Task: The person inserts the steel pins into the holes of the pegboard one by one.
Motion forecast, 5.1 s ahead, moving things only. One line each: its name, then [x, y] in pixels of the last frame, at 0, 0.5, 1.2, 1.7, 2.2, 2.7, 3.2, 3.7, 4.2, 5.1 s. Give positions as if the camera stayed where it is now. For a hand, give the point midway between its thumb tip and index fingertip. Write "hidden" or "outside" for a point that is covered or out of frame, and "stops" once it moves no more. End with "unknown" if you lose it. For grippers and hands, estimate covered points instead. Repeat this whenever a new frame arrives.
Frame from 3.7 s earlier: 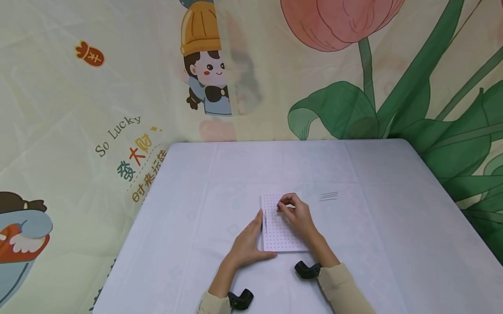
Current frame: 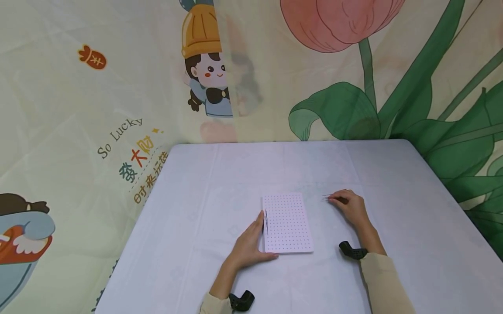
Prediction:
thin steel pin: [327, 201] [328, 200] [326, 201] [317, 195] [297, 198] [279, 207] [267, 212] stops
right hand: [329, 199] [328, 200] [327, 199] [317, 195] [297, 198] [277, 202] [266, 207] [263, 209] [264, 209] [300, 196]

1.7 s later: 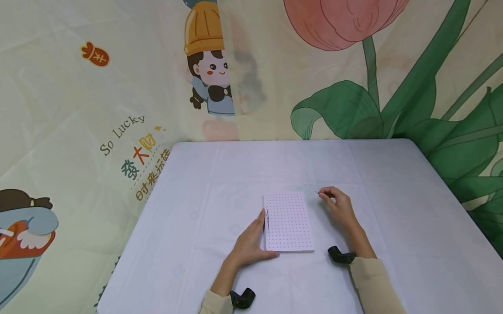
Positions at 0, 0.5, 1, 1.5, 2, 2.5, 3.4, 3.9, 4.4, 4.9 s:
thin steel pin: [319, 194] [299, 197] [281, 205] [268, 210] stops
right hand: [319, 194] [299, 197] [279, 201] [267, 205] [265, 208] [265, 208] [302, 195] [331, 196] stops

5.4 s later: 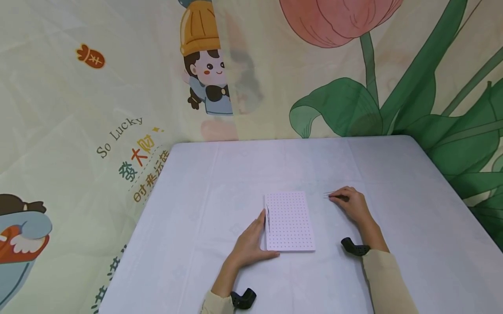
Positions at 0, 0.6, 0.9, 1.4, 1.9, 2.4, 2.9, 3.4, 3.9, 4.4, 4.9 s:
thin steel pin: [330, 198] [328, 198] [323, 193] [298, 200] [270, 207] stops
right hand: [330, 197] [328, 197] [324, 193] [300, 194] [270, 201] [266, 203] [265, 204] [266, 205] [277, 196] [328, 191] [332, 193]

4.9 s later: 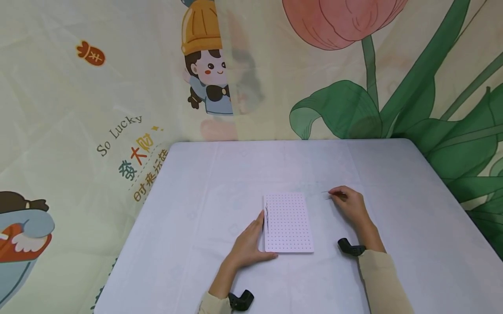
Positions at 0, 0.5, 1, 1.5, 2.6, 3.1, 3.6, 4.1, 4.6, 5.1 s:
thin steel pin: [332, 195] [332, 196] [331, 198] [330, 198] [275, 198] [266, 205] stops
right hand: [332, 195] [331, 198] [331, 198] [331, 198] [277, 192] [265, 200] [265, 202] [266, 202] [270, 199] [314, 177]

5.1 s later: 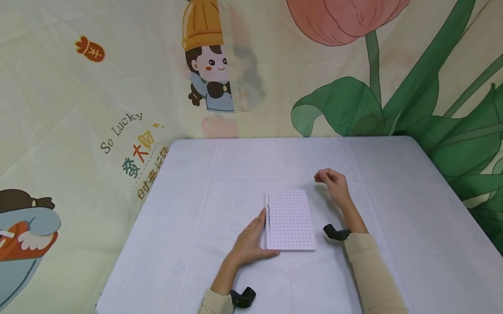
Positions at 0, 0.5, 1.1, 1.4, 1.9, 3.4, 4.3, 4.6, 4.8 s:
thin steel pin: [331, 188] [331, 188] [330, 187] [328, 188] [328, 189] [274, 196] [269, 200] stops
right hand: [316, 175] [330, 183] [328, 187] [327, 188] [328, 188] [275, 191] [269, 194] stops

